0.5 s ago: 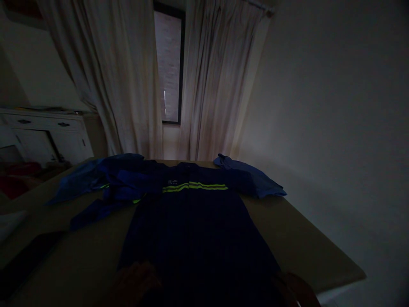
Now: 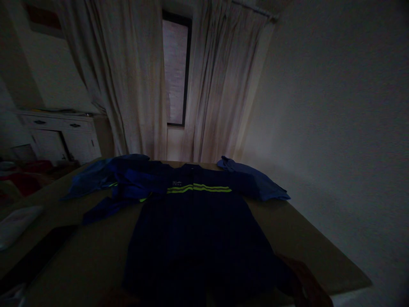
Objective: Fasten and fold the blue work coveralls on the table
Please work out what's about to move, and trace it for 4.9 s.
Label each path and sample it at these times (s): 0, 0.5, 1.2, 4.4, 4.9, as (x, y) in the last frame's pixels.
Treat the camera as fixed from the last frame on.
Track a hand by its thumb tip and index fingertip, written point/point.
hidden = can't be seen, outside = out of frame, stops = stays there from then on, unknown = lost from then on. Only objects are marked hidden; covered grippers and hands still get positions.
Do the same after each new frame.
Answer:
right hand: (292, 274)/(280, 256) (256, 268)/(248, 259) (246, 275)/(242, 269) (215, 283)/(216, 286) (197, 200)/(196, 194)

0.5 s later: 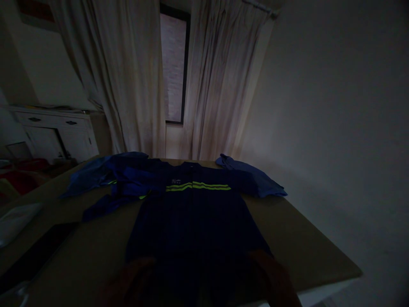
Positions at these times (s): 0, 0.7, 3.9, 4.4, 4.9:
left hand: (145, 270)/(154, 262) (157, 244)/(156, 250) (190, 275)/(193, 278) (187, 228)/(189, 213) (195, 202)/(195, 202)
right hand: (253, 260)/(246, 252) (244, 267)/(240, 261) (214, 275)/(215, 277) (196, 197)/(195, 191) (203, 196)/(199, 194)

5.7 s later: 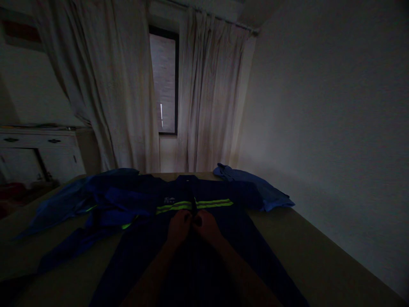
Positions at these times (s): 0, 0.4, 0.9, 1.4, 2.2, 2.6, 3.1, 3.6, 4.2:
left hand: (189, 215)/(191, 216) (187, 210)/(189, 210) (188, 207)/(190, 208) (191, 215)/(192, 213) (191, 227)/(192, 229) (189, 225)/(189, 229) (195, 233)/(189, 242) (192, 232)/(186, 239) (191, 227)/(186, 236)
right hand: (192, 222)/(193, 221) (192, 214)/(190, 218) (191, 212)/(192, 213) (197, 220)/(194, 214) (195, 236)/(194, 233) (192, 240)/(192, 235) (203, 234)/(195, 236) (192, 245)/(191, 242) (193, 243)/(192, 244)

